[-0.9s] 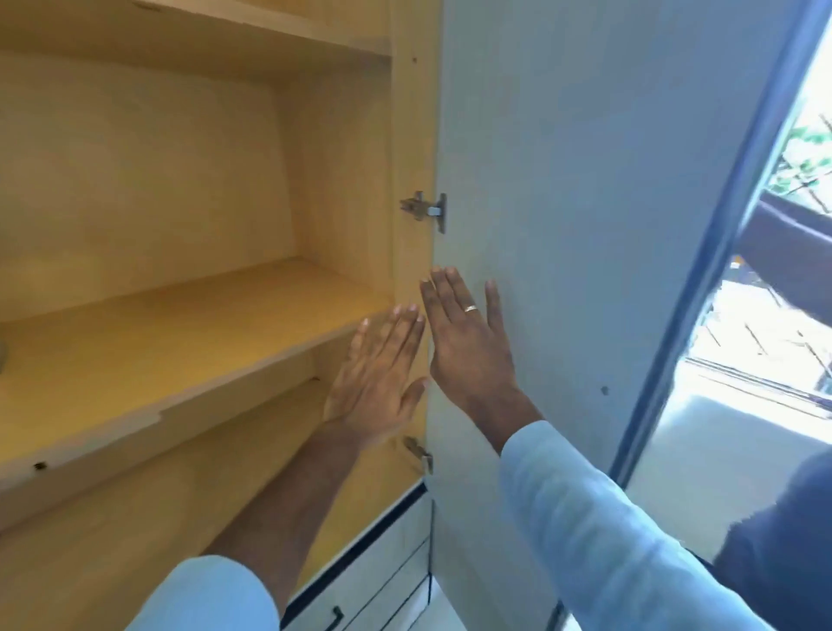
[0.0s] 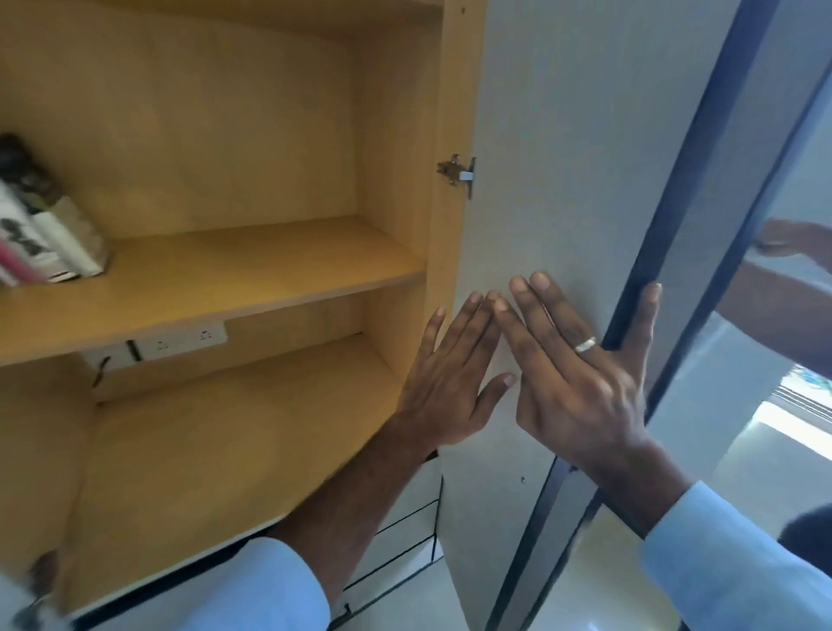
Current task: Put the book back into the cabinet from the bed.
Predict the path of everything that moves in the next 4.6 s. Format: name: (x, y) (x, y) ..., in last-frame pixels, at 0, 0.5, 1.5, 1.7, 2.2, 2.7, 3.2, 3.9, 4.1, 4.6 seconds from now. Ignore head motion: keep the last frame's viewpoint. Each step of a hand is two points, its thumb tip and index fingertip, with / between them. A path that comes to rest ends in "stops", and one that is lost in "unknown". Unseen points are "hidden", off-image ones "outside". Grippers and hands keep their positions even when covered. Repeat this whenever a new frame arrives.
cabinet door with paper notices: (578, 260) (383, 247) (376, 171) stops
left hand: (498, 368)/(487, 312) (241, 363)/(213, 314) (158, 329)/(128, 279) (108, 362)/(66, 299) unknown
right hand: (532, 346)/(514, 291) (245, 321)/(222, 270) (160, 313)/(143, 268) (179, 330)/(132, 282) outside outside outside (285, 248)/(271, 194) (267, 238)/(259, 182) (252, 251)/(257, 190)

